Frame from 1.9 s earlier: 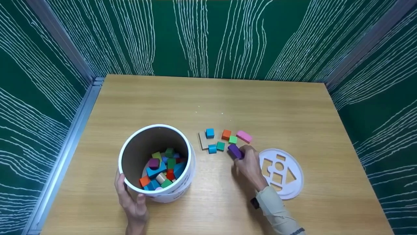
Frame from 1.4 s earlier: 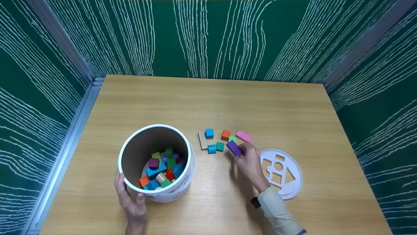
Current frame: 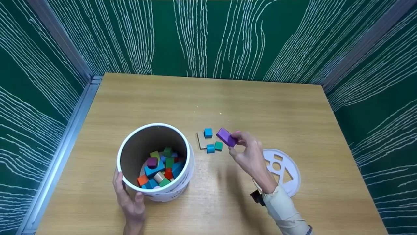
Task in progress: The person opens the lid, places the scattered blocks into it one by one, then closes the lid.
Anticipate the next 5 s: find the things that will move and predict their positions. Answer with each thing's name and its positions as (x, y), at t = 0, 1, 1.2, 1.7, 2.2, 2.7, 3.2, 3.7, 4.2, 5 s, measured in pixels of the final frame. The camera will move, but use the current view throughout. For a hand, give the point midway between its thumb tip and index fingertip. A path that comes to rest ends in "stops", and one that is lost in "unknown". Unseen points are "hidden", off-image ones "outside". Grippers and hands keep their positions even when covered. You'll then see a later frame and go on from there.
purple rectangular block: (226, 137) (217, 136) (216, 140) (213, 140) (200, 139) (184, 146) (176, 155) (178, 170) stops
right hand: (240, 141) (230, 140) (229, 140) (224, 139) (211, 140) (194, 145) (181, 153) (181, 153) (195, 147) (214, 143)

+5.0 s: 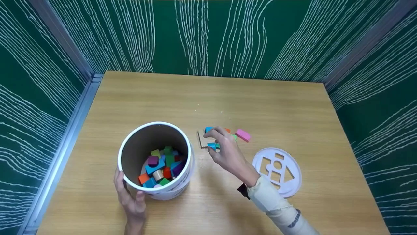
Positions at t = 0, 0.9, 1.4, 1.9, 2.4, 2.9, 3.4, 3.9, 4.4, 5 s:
blue cube block: (212, 146) (212, 146) (212, 146) (212, 146) (210, 146) (210, 148) (210, 151) (211, 153) stops
right hand: (215, 142) (215, 143) (214, 145) (215, 144) (215, 146) (215, 148) (217, 150) (218, 152) stops

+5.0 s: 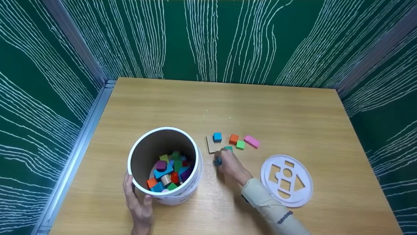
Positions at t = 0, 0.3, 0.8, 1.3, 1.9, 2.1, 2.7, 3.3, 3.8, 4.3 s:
blue cube block: (218, 162) (219, 161) (220, 155) (219, 147) (207, 147) (199, 150) (189, 155) (182, 158) (180, 159) (175, 169)
right hand: (225, 160) (225, 159) (225, 155) (223, 148) (210, 150) (203, 152) (193, 156) (185, 161) (183, 161) (187, 159)

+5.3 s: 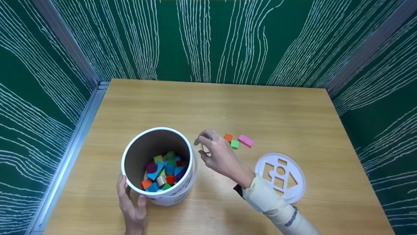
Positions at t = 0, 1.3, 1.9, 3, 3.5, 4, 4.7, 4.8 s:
right hand: (207, 147) (224, 149) (226, 149) (229, 152) (231, 154) (232, 154) (231, 146) (231, 145)

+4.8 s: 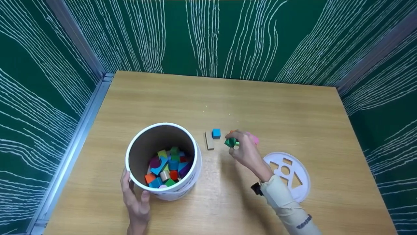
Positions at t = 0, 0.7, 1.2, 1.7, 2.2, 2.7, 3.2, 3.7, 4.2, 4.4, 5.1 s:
dark green cube block: (231, 142) (226, 139) (220, 138) (206, 140) (193, 145) (186, 149) (181, 153) stops
right hand: (237, 143) (232, 139) (225, 138) (210, 141) (197, 148) (191, 149) (190, 152) (197, 144) (206, 139) (209, 138) (216, 135)

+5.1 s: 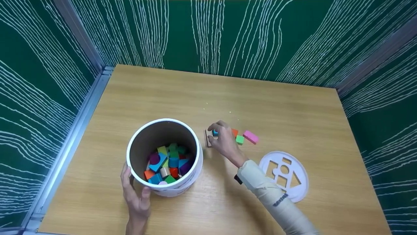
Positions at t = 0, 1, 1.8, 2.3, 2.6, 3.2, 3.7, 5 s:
right hand: (217, 132) (216, 137) (218, 142) (218, 143) (220, 142) (223, 141) (228, 141) (228, 140)

